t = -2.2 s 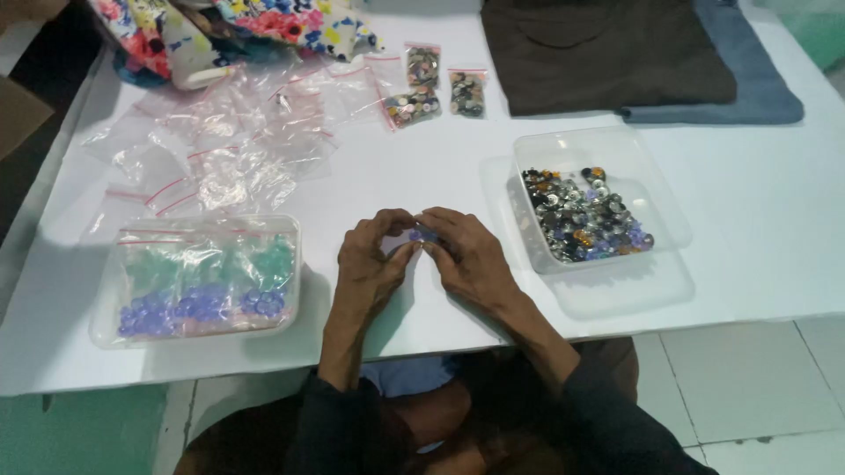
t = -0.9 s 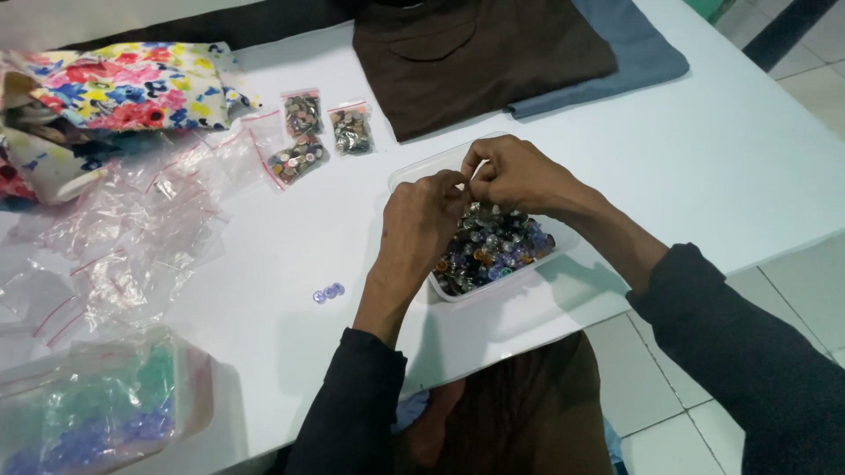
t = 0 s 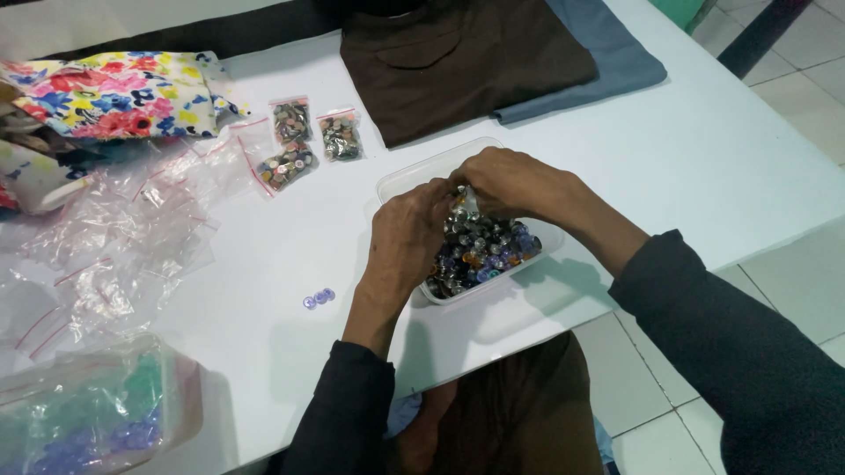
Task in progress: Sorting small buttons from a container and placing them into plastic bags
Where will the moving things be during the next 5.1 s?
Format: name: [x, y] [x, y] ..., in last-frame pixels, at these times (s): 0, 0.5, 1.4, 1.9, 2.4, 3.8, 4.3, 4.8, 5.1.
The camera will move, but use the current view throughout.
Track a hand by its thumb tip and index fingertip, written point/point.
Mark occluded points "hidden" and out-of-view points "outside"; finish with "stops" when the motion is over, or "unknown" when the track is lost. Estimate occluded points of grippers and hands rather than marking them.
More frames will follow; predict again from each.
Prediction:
left hand: [444, 204]/[454, 188] [446, 203]/[454, 192] [439, 196]/[444, 184] [436, 196]/[442, 180] [432, 193]/[439, 176] [427, 193]/[437, 176] [434, 192]/[438, 182] [431, 194]/[433, 184] [427, 191]/[430, 181]
right hand: [478, 196]/[467, 197] [498, 213]/[488, 214] [481, 214]/[474, 216] [486, 185]/[475, 190] [489, 208]/[475, 216] [487, 200]/[482, 208] [456, 195]/[454, 196] [504, 205]/[484, 218] [485, 192]/[474, 196]

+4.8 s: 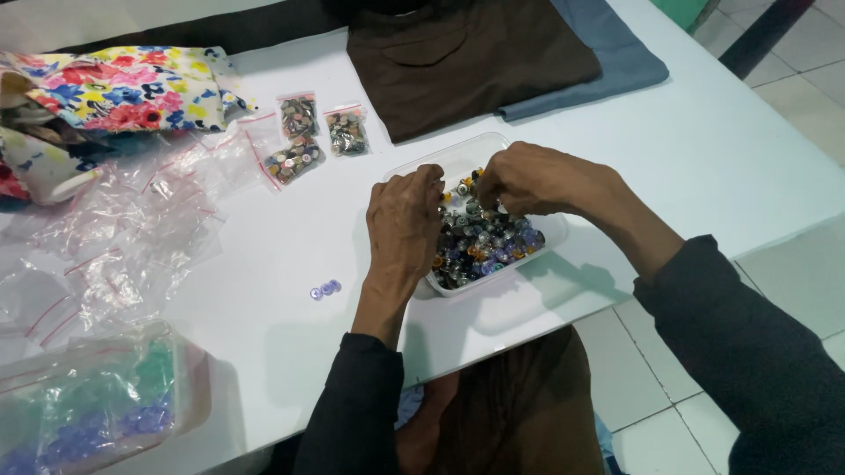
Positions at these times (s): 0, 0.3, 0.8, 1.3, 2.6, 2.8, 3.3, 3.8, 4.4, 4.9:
left hand: [437, 187]/[439, 178] [434, 184]/[437, 175] [437, 191]/[440, 180] [445, 196]/[450, 190] [444, 197]/[447, 192] [445, 198]/[448, 194] [446, 207]/[453, 197] stops
right hand: [509, 199]/[489, 211] [491, 185]/[479, 189] [507, 198]/[492, 201] [490, 181]/[480, 181] [496, 209]/[493, 201] [496, 211]/[496, 204] [493, 193]/[481, 188] [481, 189]/[479, 192] [500, 198]/[496, 197] [498, 213]/[497, 200]

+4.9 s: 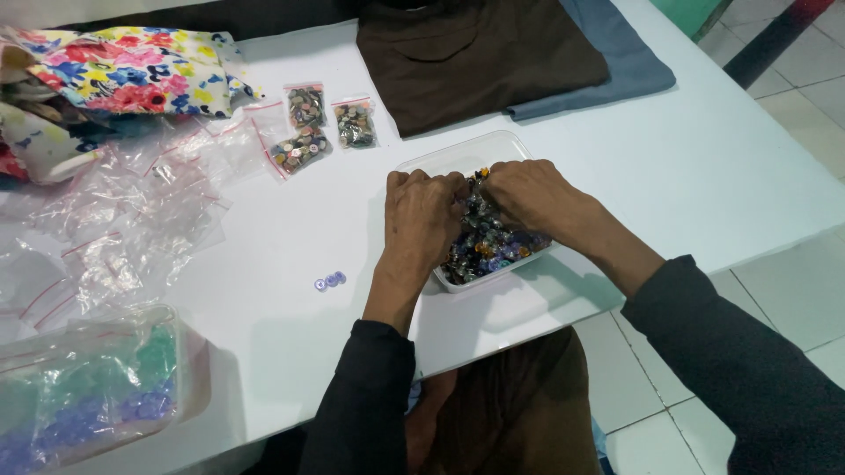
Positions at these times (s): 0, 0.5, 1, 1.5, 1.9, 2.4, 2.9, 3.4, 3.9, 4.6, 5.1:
small bunch of purple buttons: hidden [475, 184] [394, 267] [332, 300] [335, 305] stops
left hand: [454, 206]/[462, 200] [471, 197]/[475, 186] [390, 282]/[382, 273] [324, 322]/[316, 305] [325, 326]/[314, 307] [322, 323]/[313, 303] [330, 328]/[315, 317] [334, 325]/[317, 316] [453, 251]/[461, 242] [458, 223]/[472, 214] [478, 205]/[487, 191]
right hand: [507, 211]/[506, 199] [484, 186]/[474, 181] [388, 278]/[384, 263] [341, 309]/[334, 303] [342, 318]/[336, 292] [345, 311]/[343, 286] [350, 315]/[351, 291] [348, 313]/[348, 283] [501, 227]/[489, 218] [510, 189]/[492, 183] [501, 195]/[489, 180]

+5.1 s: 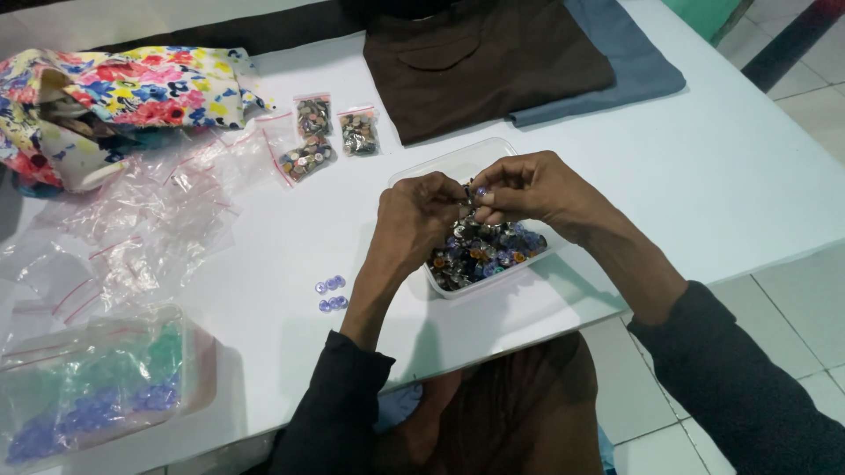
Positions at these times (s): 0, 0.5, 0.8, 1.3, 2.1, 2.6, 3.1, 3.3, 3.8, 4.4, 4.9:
small bunch of purple buttons: [482, 193] [493, 195] [492, 189] [484, 203] [471, 204] [463, 205] [446, 204] [423, 218] [326, 322] [330, 329] [327, 312]
left hand: [460, 212]/[469, 199] [439, 246]/[452, 240] [444, 247]/[448, 243] [449, 246]/[453, 241] [430, 224]/[434, 211] [445, 227]/[448, 211] [452, 222]/[443, 206] [431, 233]/[421, 222] [326, 331]/[319, 321] [317, 339]/[317, 319] [314, 326]/[308, 295]
right hand: [481, 203]/[471, 188] [496, 205]/[481, 188] [497, 199]/[483, 182] [489, 211]/[479, 195] [473, 243]/[468, 231] [471, 209]/[464, 210] [451, 214]/[446, 213] [426, 220]/[420, 217] [333, 321]/[331, 306] [339, 331]/[338, 290] [340, 310]/[329, 281]

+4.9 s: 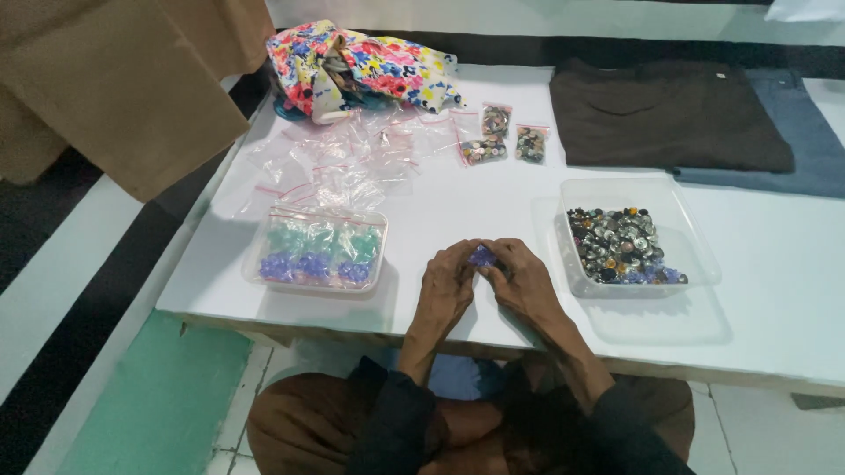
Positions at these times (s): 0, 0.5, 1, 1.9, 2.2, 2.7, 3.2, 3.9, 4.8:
small clear zip bag with red strip: hidden hidden hidden [397, 141] [393, 143] [398, 146] [395, 122] [427, 133] [466, 180]
left hand: [472, 267]/[478, 241] [469, 267]/[479, 245] [436, 235]/[441, 216] [430, 223]/[426, 210] [431, 217]/[427, 217] [440, 225]/[431, 222] [440, 229]/[420, 193] [434, 224]/[420, 194] [453, 193]/[458, 187]
right hand: [484, 267]/[483, 242] [482, 267]/[482, 240] [477, 248]/[481, 233] [397, 163]/[384, 138] [389, 161]/[385, 137] [400, 162]/[398, 162] [404, 108]/[402, 108] [447, 124]/[438, 111] [498, 155]/[483, 146]

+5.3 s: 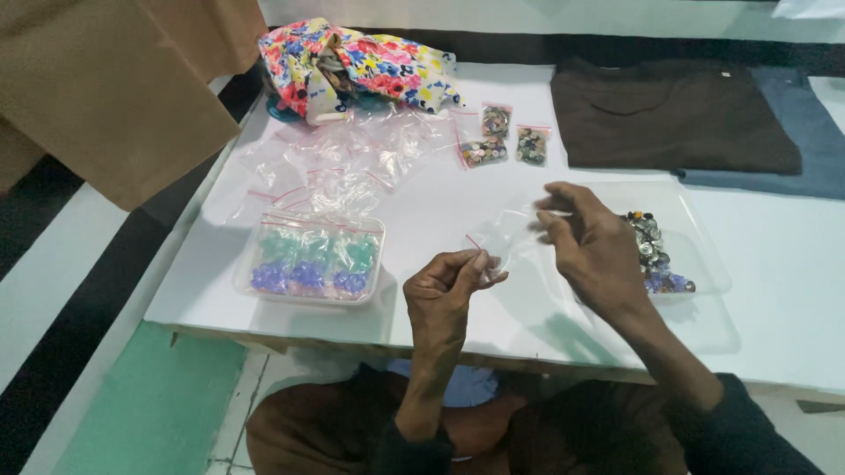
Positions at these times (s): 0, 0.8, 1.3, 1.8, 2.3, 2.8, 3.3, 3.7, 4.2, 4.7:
small clear zip bag with red strip: [502, 237] [498, 278] [502, 279] [495, 269] [513, 287] [496, 301] [446, 270] stops
left hand: [486, 256]/[485, 252] [500, 281]/[505, 273] [490, 283]/[496, 277] [485, 275]/[491, 272] [508, 307]/[524, 266] [492, 295]/[477, 313] [430, 266]/[441, 263] [439, 262]/[439, 259] [441, 261]/[440, 255] [440, 260]/[433, 258]
right hand: [543, 216]/[545, 188] [517, 285]/[505, 254] [520, 280]/[508, 250] [538, 290]/[498, 274] [536, 288]/[517, 285] [514, 305]/[499, 296] [506, 264]/[494, 243] [492, 268]/[488, 251] [501, 269]/[493, 260] [519, 273]/[513, 264]

